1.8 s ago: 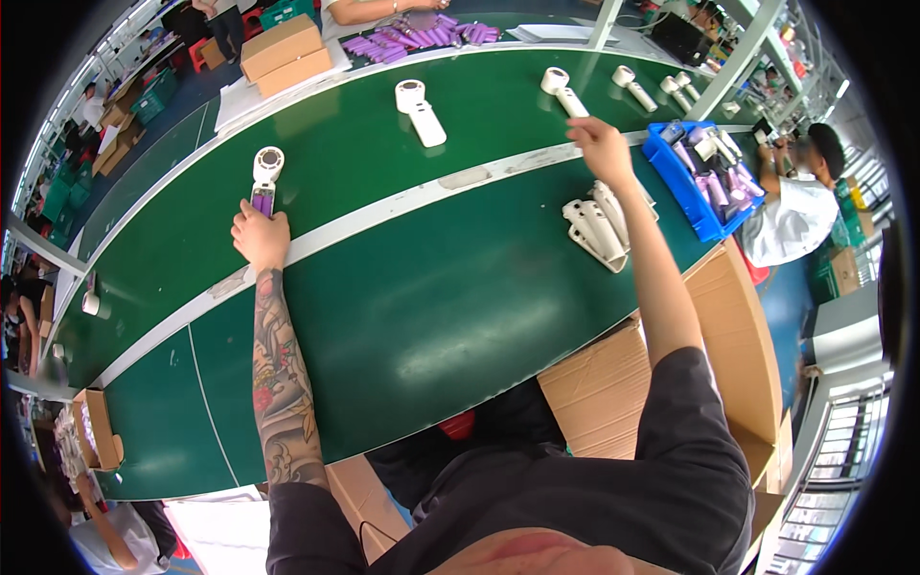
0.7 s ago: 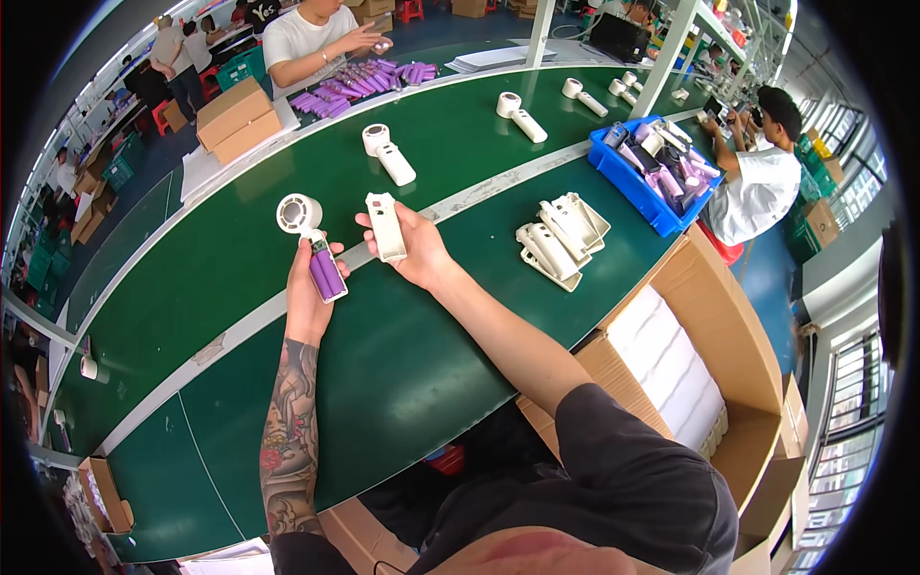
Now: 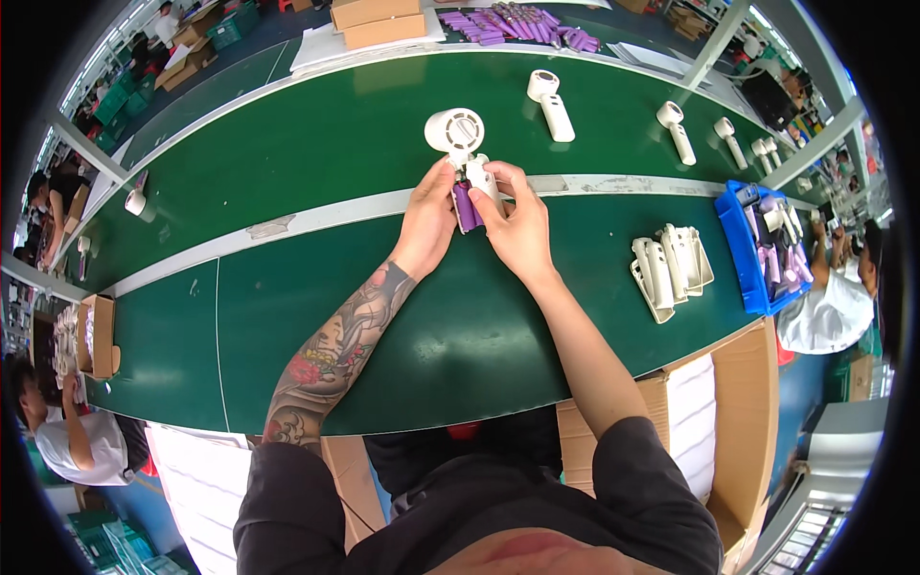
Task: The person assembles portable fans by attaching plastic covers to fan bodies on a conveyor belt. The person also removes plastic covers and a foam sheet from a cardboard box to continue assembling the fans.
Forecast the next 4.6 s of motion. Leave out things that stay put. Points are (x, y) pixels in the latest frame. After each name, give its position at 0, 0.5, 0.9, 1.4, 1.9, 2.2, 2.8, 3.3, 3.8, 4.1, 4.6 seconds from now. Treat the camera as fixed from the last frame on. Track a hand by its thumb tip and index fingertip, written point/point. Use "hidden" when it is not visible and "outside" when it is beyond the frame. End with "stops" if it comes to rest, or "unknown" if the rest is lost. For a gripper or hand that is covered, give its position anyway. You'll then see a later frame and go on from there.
white portable fan body: (461, 165) (451, 161) (460, 165) (460, 159) (501, 139) (549, 104) stops
white plastic fan cover: (483, 184) (457, 190) (465, 192) (476, 183) (503, 156) (554, 120) stops
white plastic fan cover: hidden hidden hidden hidden hidden hidden (671, 265) (671, 260) (685, 250) (647, 211) (414, 202)
left hand: (447, 170)/(464, 158) (467, 175)/(472, 154) (476, 187)/(471, 161) (487, 194)/(480, 170) (446, 170)/(465, 175) (446, 175)/(464, 179) (453, 184)/(471, 186) (455, 182)/(471, 188) (458, 181)/(472, 188) (451, 184)/(466, 190) (390, 157)/(400, 149)
right hand: (479, 200)/(488, 171) (470, 206)/(473, 169) (472, 210)/(480, 173) (474, 215)/(481, 181) (509, 180)/(496, 170) (554, 172)/(544, 156) (671, 232)/(667, 216) (662, 239)/(666, 237) (681, 230)/(679, 219) (649, 190)/(642, 180) (418, 209)/(418, 183)

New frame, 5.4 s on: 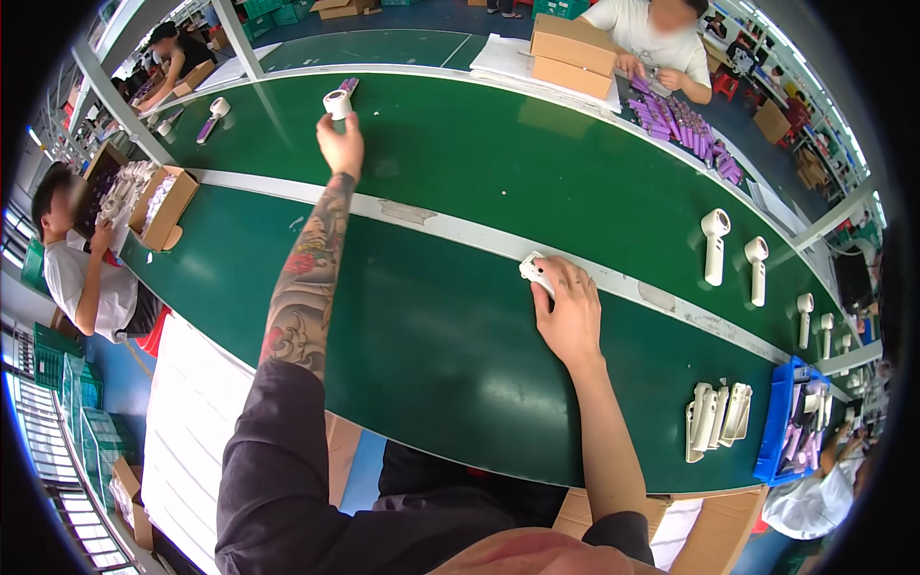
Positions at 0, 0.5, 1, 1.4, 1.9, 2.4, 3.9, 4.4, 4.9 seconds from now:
white portable fan body: (339, 101) (356, 92) (463, 110) (587, 240) (604, 245) (605, 241) (657, 259) (710, 263) (710, 263)
white plastic fan cover: (536, 273) (538, 270) (564, 257) (599, 266) (592, 267) (597, 270) (649, 274) (708, 278) (708, 278)
left hand: (353, 116)/(331, 116) (356, 104)/(337, 109) (413, 89)/(427, 94) (514, 168)/(548, 179) (540, 187)/(576, 201) (582, 248)/(592, 212) (487, 484)/(646, 266) outside outside
right hand: (542, 287)/(543, 264) (545, 293)/(541, 263) (558, 278)/(567, 248) (579, 273)/(597, 254) (569, 275)/(586, 256) (574, 276)/(589, 255) (625, 260)/(613, 249) (615, 271)/(623, 257) (616, 271)/(618, 253)

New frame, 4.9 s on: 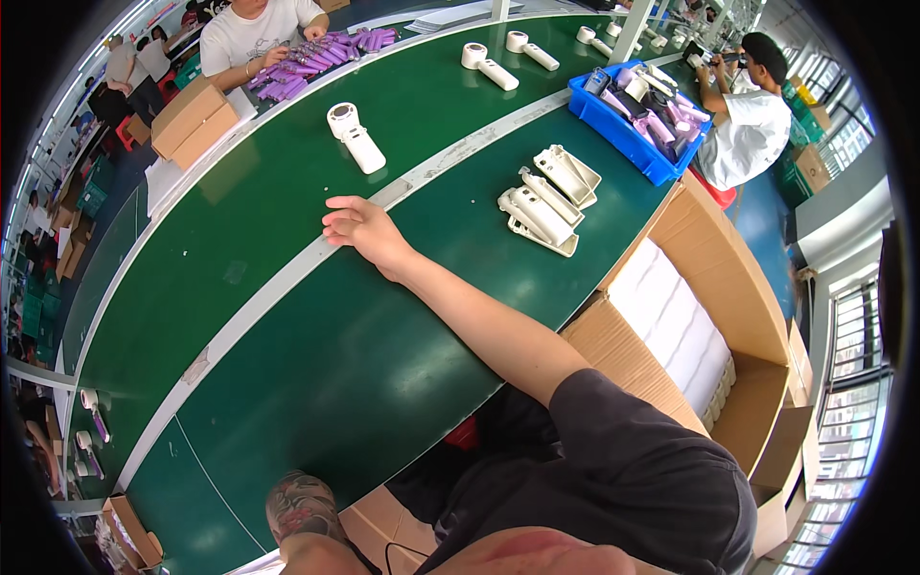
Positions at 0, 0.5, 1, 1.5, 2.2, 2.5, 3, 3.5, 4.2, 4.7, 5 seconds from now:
white plastic fan cover: hidden hidden hidden hidden hidden hidden hidden (550, 205) (553, 193) (348, 185) (334, 230)
right hand: (337, 224)/(329, 208) (337, 224)/(328, 211) (332, 228)/(321, 216) (345, 218)/(332, 210) (342, 214)/(329, 211) (344, 214)/(331, 211) (341, 221)/(327, 216) (368, 249)/(351, 250) (515, 114)/(518, 112) (369, 160)/(367, 159) (333, 221)/(332, 214)

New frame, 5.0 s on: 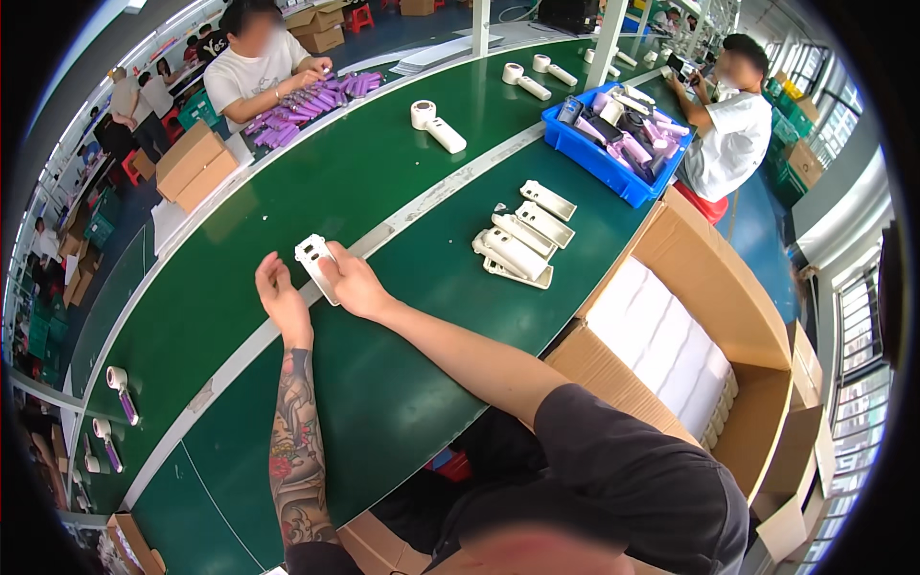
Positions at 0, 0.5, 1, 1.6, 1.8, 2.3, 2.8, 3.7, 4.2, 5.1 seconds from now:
white portable fan body: (122, 394) (122, 394) (135, 380) (136, 322) (167, 295) (273, 285) (290, 267) (294, 270) (312, 251) (354, 153)
white plastic fan cover: (319, 267) (328, 257) (324, 264) (328, 260) (327, 258) (317, 266) (313, 277) (316, 277) (332, 262) (365, 161)
left hand: (281, 269)/(277, 253) (168, 366)/(152, 368) (146, 398)/(140, 409) (160, 334)/(164, 326) (162, 291)/(177, 274) (276, 281)/(288, 273) (284, 281)/(294, 261) (323, 287)/(302, 263) (283, 283)/(293, 274) (282, 276)/(296, 268)
right hand: (329, 262)/(329, 256) (338, 256)/(330, 247) (348, 260)/(339, 250) (340, 256)/(330, 243) (335, 254)/(324, 240) (323, 273)/(314, 247) (320, 292)/(307, 264) (329, 301)/(314, 273) (325, 272)/(309, 278) (712, 330)/(704, 326)

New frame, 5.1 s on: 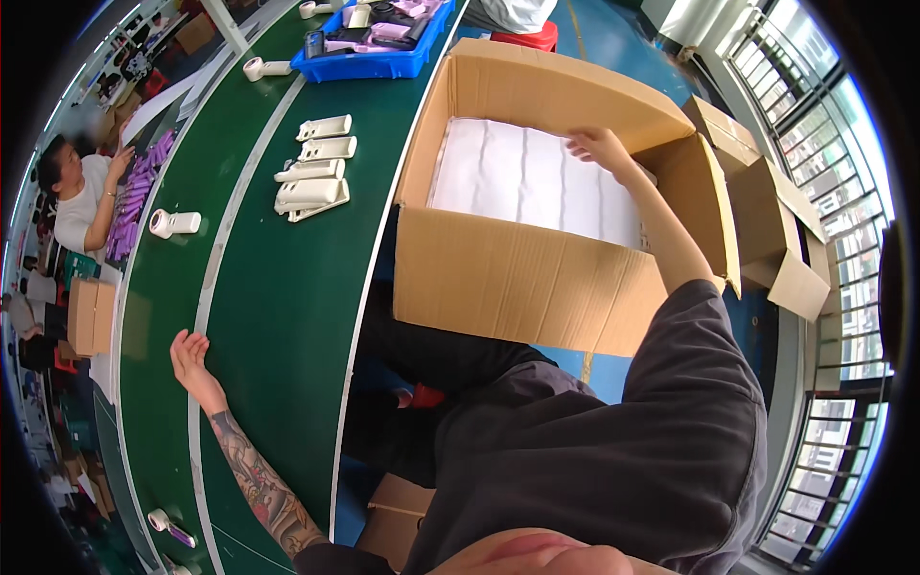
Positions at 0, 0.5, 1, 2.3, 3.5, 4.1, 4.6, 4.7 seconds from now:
bunch of white plastic covers: hidden (648, 233) (647, 227) (652, 229) (660, 249) (663, 268) (661, 283) (661, 282)
left hand: (180, 343)/(187, 329) (170, 349)/(182, 340) (171, 354)/(182, 348) (173, 356)/(184, 346) (181, 352)/(191, 340) (178, 354)/(189, 345) stops
right hand: (577, 137)/(569, 138) (635, 179)/(635, 171) (633, 191)/(640, 183) (658, 235)/(646, 211) (663, 262)/(657, 236) (672, 279)/(655, 254) (670, 292)/(651, 260) (670, 293)/(651, 261)

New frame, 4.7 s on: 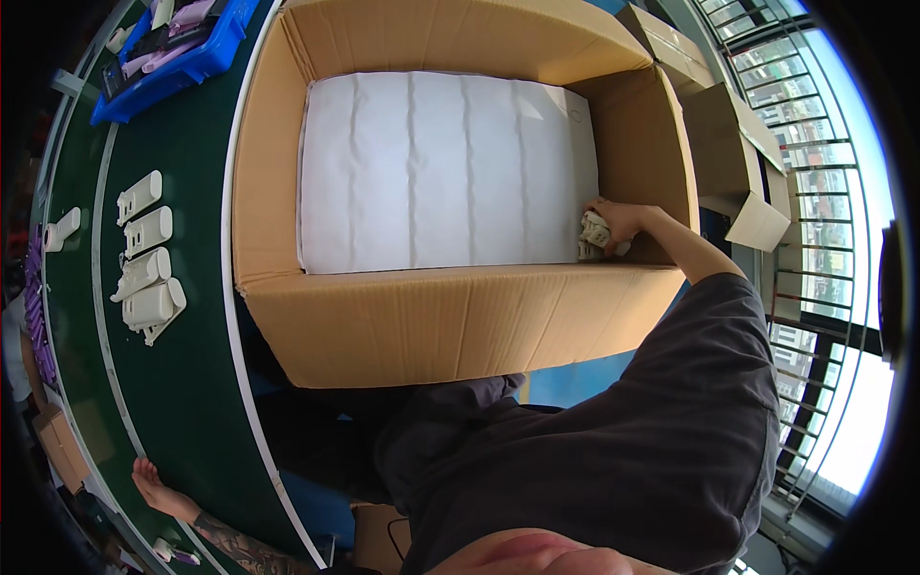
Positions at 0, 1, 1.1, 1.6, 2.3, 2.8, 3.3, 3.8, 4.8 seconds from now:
bunch of white plastic covers: (599, 233) (608, 244) (605, 242) (608, 240) (311, 34) (223, 66) (227, 77) (204, 104) (182, 142)
white foam sheet: (443, 174) (443, 174) (443, 174) (443, 174) (443, 174) (443, 174) (443, 174) (443, 174) (450, 153)
right hand: (613, 253)/(587, 214) (616, 264)/(591, 243) (618, 261)/(590, 242) (618, 260)/(592, 241) (239, 51)/(242, 37) (118, 141)/(140, 111) (137, 151)/(133, 115) (157, 235)/(128, 201) (575, 164)/(579, 166)

